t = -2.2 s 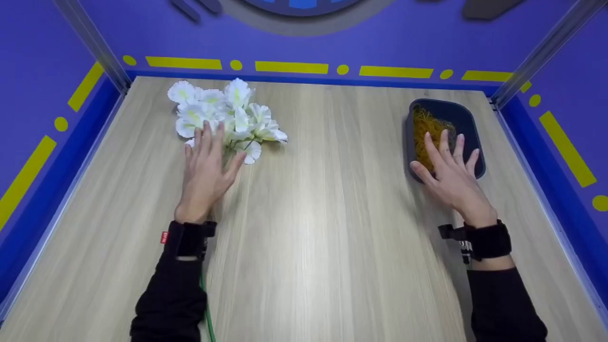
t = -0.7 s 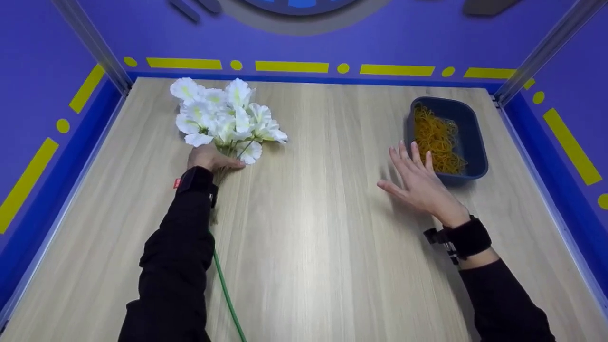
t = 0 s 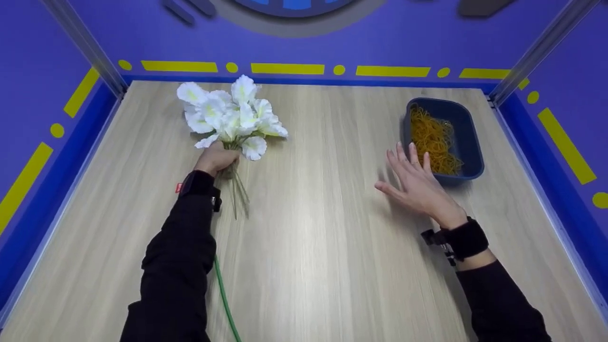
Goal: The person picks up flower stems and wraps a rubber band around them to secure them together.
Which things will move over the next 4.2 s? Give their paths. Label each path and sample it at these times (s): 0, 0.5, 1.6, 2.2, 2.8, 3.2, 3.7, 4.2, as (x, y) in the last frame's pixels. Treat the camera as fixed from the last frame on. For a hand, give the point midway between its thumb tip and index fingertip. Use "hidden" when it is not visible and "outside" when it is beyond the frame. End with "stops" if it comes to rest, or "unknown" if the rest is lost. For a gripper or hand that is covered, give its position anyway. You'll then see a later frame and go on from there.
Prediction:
bunch of white artificial flowers: (231, 131) (226, 115) (249, 150) (244, 155) (245, 159) (243, 159) (244, 160) (228, 157)
left hand: (240, 160) (250, 134) (294, 169) (282, 166) (286, 169) (279, 165) (279, 164) (265, 160)
right hand: (386, 172) (365, 172) (324, 203) (323, 200) (328, 197) (331, 194) (334, 194) (344, 191)

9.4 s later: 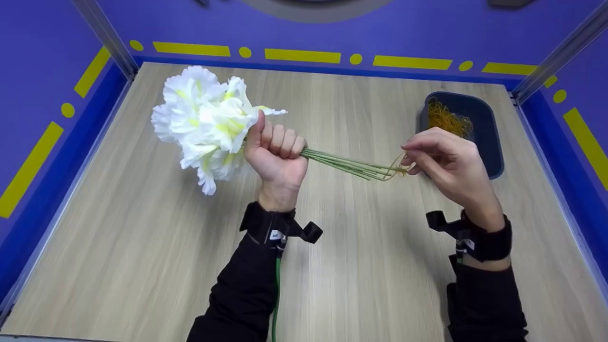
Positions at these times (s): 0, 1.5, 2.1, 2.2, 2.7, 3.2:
bunch of white artificial flowers: (236, 133) (275, 132) (264, 137) (257, 136) (226, 139) (225, 134)
yellow rubber band: (395, 165) (374, 175) (349, 174) (340, 172) (329, 169) (339, 166)
left hand: (267, 135) (300, 141) (291, 142) (285, 141) (257, 137) (263, 137)
right hand: (409, 156) (379, 156) (337, 178) (330, 186) (336, 206) (353, 188)

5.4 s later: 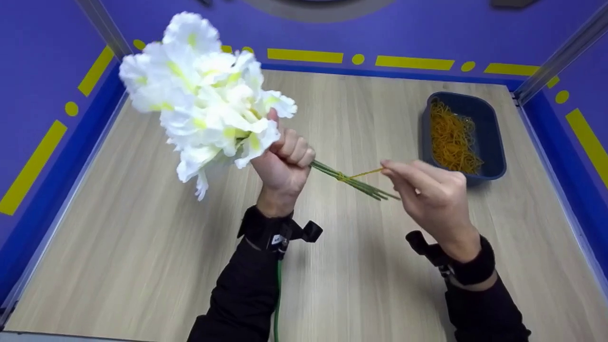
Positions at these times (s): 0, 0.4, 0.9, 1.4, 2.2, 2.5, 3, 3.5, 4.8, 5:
bunch of white artificial flowers: (233, 122) (244, 121) (245, 121) (247, 122) (243, 122) (242, 121) (246, 122) (247, 123) (258, 133) (246, 141)
yellow rubber band: (351, 176) (349, 187) (350, 185) (352, 188) (350, 186) (349, 186) (350, 187) (354, 187) (363, 190) (354, 184)
left hand: (276, 136) (290, 140) (292, 140) (293, 141) (291, 139) (291, 138) (294, 139) (298, 144) (290, 147) (279, 144)
right hand: (384, 175) (369, 197) (359, 202) (369, 207) (367, 210) (364, 209) (365, 204) (368, 202) (368, 172) (349, 183)

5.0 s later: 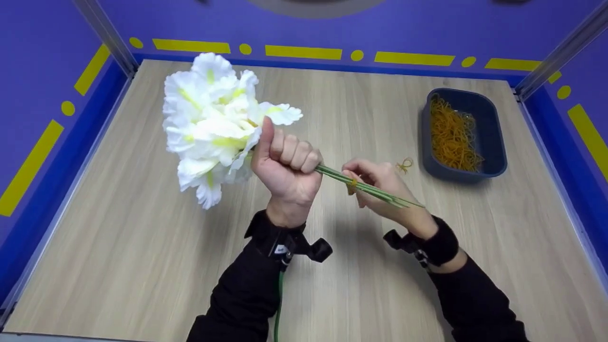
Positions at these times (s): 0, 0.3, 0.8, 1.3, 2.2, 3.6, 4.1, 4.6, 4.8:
bunch of white artificial flowers: (242, 141) (218, 140) (218, 130) (202, 121) (217, 118) (256, 117) (275, 111) (297, 103) (322, 104)
yellow rubber band: (352, 182) (334, 172) (342, 175) (337, 179) (337, 176) (346, 189) (340, 195) (337, 201) (345, 196)
left hand: (276, 143) (256, 141) (265, 138) (252, 137) (262, 130) (290, 133) (304, 137) (323, 140) (357, 150)
right hand: (347, 182) (331, 198) (365, 198) (379, 198) (371, 185) (349, 198) (342, 208) (340, 214) (348, 209)

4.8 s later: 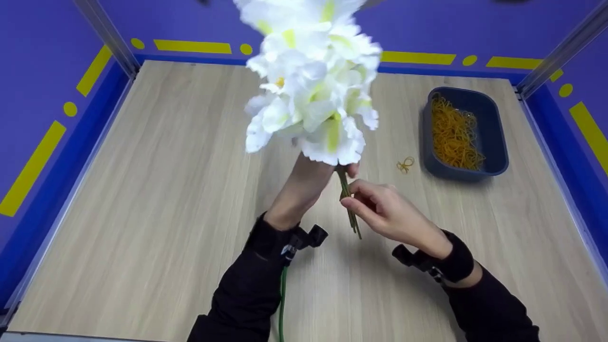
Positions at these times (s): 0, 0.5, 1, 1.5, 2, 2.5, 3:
bunch of white artificial flowers: (323, 103) (380, 84) (362, 103) (354, 126) (357, 135) stops
left hand: (358, 148) (376, 148) (362, 146) (357, 165) (356, 171) stops
right hand: (349, 208) (363, 188) (361, 188) (355, 195) (352, 201) (355, 201) (359, 201)

